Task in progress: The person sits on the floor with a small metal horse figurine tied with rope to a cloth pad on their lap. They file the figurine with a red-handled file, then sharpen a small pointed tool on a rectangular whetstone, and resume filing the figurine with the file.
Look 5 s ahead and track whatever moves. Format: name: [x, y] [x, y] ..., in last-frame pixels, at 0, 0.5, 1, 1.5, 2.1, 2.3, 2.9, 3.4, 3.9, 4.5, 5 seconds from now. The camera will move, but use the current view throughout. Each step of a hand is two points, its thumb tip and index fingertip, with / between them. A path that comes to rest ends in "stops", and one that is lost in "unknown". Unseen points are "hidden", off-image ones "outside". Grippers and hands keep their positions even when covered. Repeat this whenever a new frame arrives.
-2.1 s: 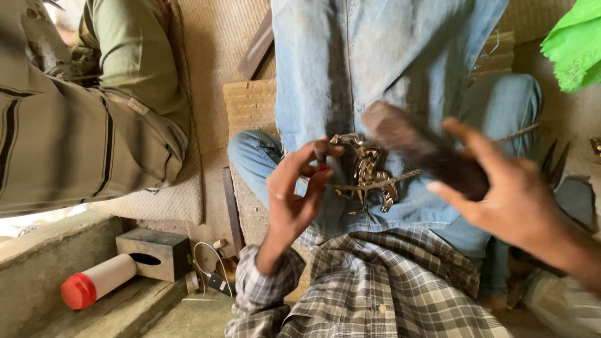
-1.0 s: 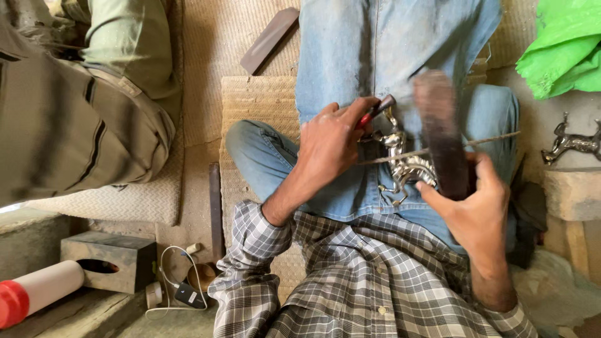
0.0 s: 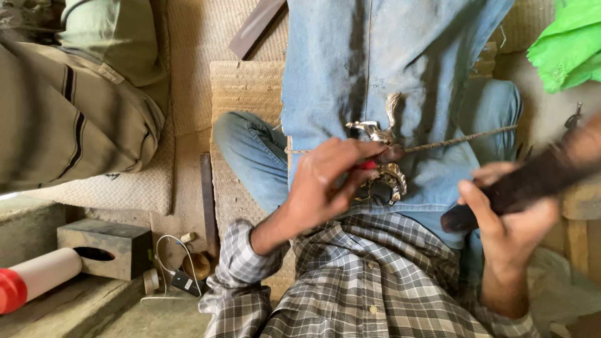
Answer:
red-handled metal chisel tool: [373, 162] [429, 174] [431, 175] [433, 168] [429, 173] [429, 172] [434, 170] [430, 194] [430, 202] [438, 194] [437, 195]
dark rectangular wooden block mallet: [535, 178] [558, 227] outside [575, 173] [587, 193] [586, 192] [546, 237] [562, 278] [567, 297] [579, 274] [577, 267]
left hand: [370, 170]/[381, 144] [423, 190]/[451, 159] [417, 179]/[454, 161] [418, 178]/[456, 153] [412, 179]/[457, 163] [406, 177]/[458, 162] [419, 183]/[466, 163] [410, 198]/[465, 197] [408, 202]/[460, 211] [418, 197]/[468, 188] [415, 202]/[468, 189]
right hand: [466, 183]/[485, 181] [506, 222]/[543, 211] [577, 225]/[588, 212] [551, 226]/[559, 209] [547, 221]/[558, 216] [546, 226]/[550, 210] [490, 216]/[566, 206] [516, 259]/[544, 260] [509, 248]/[529, 257] [534, 266]/[590, 270] [524, 257]/[537, 263]

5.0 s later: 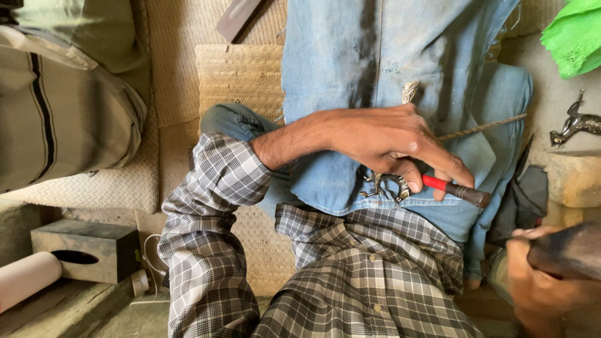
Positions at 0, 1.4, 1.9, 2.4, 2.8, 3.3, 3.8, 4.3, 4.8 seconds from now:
dark rectangular wooden block mallet: [570, 252] [560, 233] [566, 249] [570, 254] [534, 239] [558, 262] [559, 257] [568, 257] [557, 224]
left hand: [421, 194]/[476, 180] [418, 189]/[470, 181] [418, 194]/[470, 184] [417, 195]/[469, 185] [426, 191]/[471, 168] [413, 198]/[468, 181] [412, 197]/[465, 185] [416, 196]/[463, 174] [416, 187]/[457, 173]
right hand: [519, 244]/[531, 249] [518, 236]/[531, 239] [526, 242]/[535, 242] [518, 235]/[543, 229] [479, 213]/[522, 210] [537, 246]/[544, 247] [516, 235]/[545, 233] [527, 241]/[542, 244] [520, 228]/[521, 226]

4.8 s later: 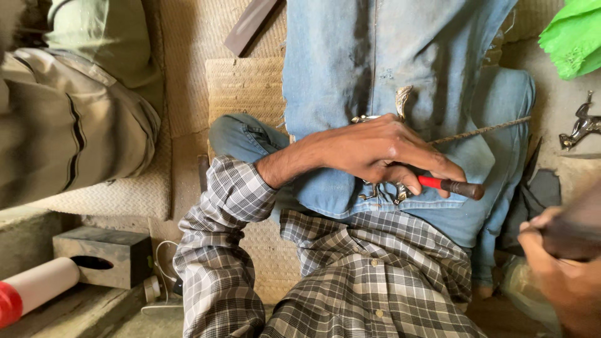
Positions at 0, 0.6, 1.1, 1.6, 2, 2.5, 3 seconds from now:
red-handled metal chisel tool: [439, 184] [425, 181] [426, 182] [426, 181] [423, 179] [427, 181] [430, 180]
dark rectangular wooden block mallet: [575, 230] [521, 202] [564, 211] [498, 198] [543, 201] [574, 258] [504, 198]
left hand: [420, 192]/[460, 177] [398, 180]/[443, 174] [410, 190]/[450, 176] [411, 183]/[452, 171] [410, 189]/[444, 174] [411, 193]/[450, 179] [415, 193]/[455, 176]
right hand: [535, 234]/[535, 232] [512, 218]/[533, 212] [511, 219]/[533, 207] [511, 220]/[526, 205] [477, 204]/[519, 194] [536, 233]/[551, 235] [511, 227]/[546, 208]

